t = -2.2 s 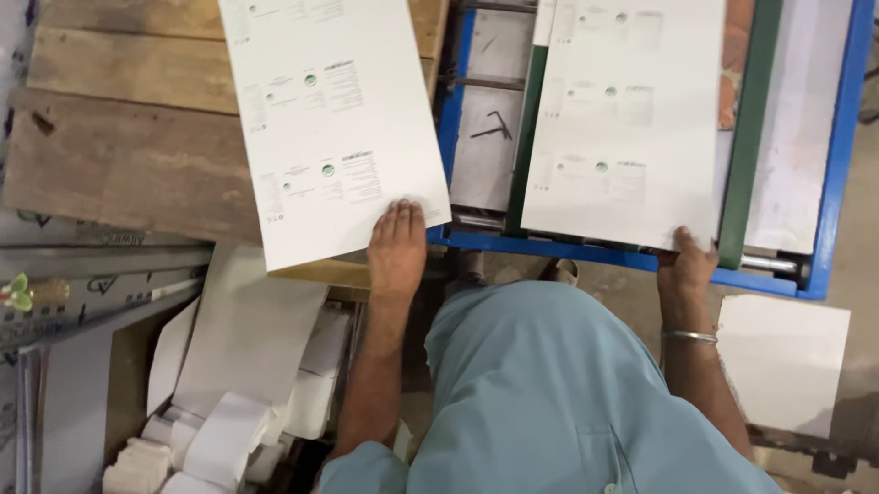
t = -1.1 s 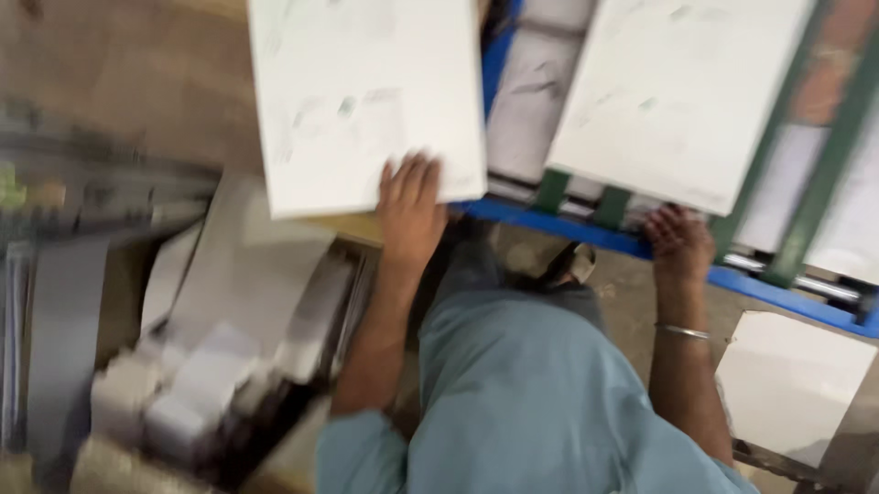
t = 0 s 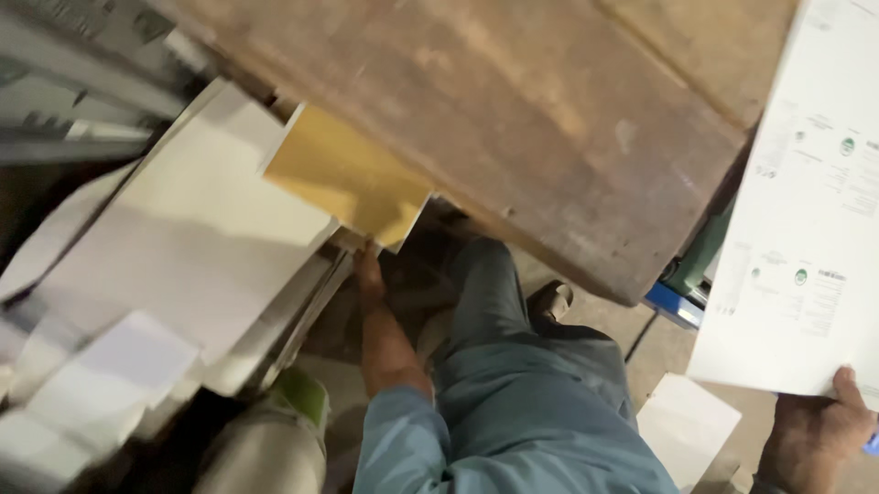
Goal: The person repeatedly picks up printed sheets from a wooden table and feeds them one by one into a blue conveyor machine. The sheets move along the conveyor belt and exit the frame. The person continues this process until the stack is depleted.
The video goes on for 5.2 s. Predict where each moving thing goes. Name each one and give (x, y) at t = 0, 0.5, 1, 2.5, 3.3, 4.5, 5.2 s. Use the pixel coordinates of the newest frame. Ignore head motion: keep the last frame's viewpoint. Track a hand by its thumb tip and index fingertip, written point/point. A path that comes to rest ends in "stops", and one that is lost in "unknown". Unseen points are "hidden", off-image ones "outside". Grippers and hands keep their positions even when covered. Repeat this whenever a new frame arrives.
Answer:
white printed sheet: (813, 172) (793, 238) (848, 239) outside hidden hidden hidden
yellow sheet with white back: (350, 174) (335, 203) (314, 264) (810, 318) (854, 337) outside outside
left hand: (372, 210)/(371, 222) (373, 209)/(368, 218) (317, 332)/(290, 308) outside/(700, 457) (776, 197)/(744, 183) (750, 179)/(719, 173) (762, 186)/(766, 137)
right hand: (847, 369)/(833, 347) (784, 399)/(800, 387) (827, 368)/(833, 360) (818, 436)/(830, 401) (769, 474)/(786, 467) (873, 299)/(852, 284) (829, 385)/(870, 393)

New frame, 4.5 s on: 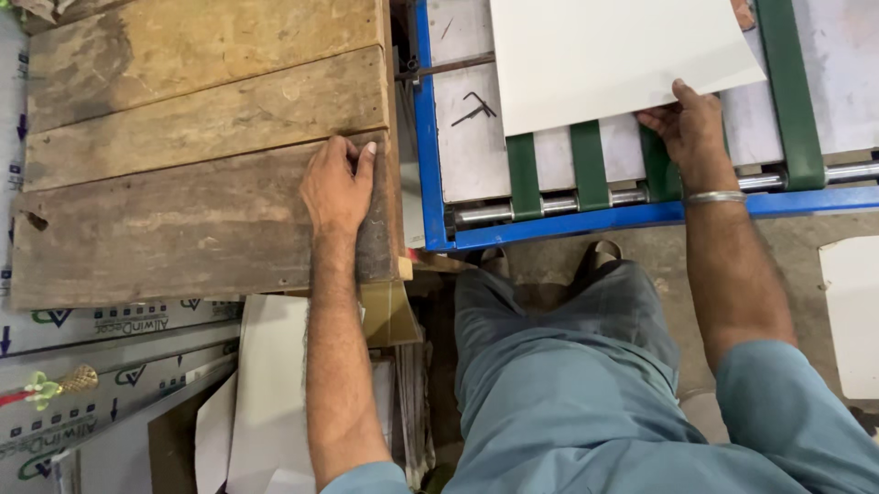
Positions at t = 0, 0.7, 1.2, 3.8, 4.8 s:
yellow sheet with white back: (618, 48) outside stops
left hand: (371, 146)/(352, 159) (377, 144)/(348, 127) (389, 148)/(341, 111) (391, 45)/(328, 27) (386, 77)/(320, 65)
right hand: (678, 81)/(663, 82) (708, 174)/(752, 150) (714, 173)/(757, 144) unknown

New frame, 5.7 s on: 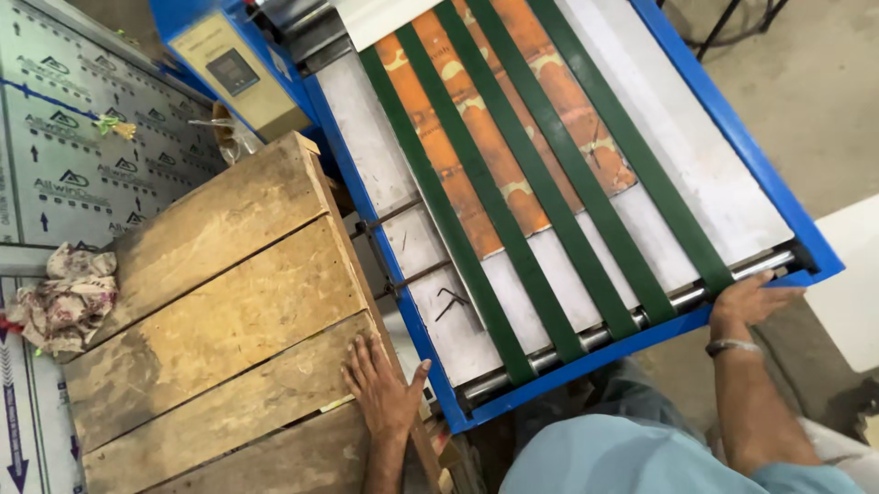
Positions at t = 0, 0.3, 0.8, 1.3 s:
left hand: (429, 362)/(370, 336) (420, 354)/(365, 327) (424, 378)/(369, 353) (415, 360)/(366, 346)
right hand: (773, 261)/(817, 284) (768, 259)/(815, 288) (764, 269)/(815, 297) (718, 478)/(705, 472)

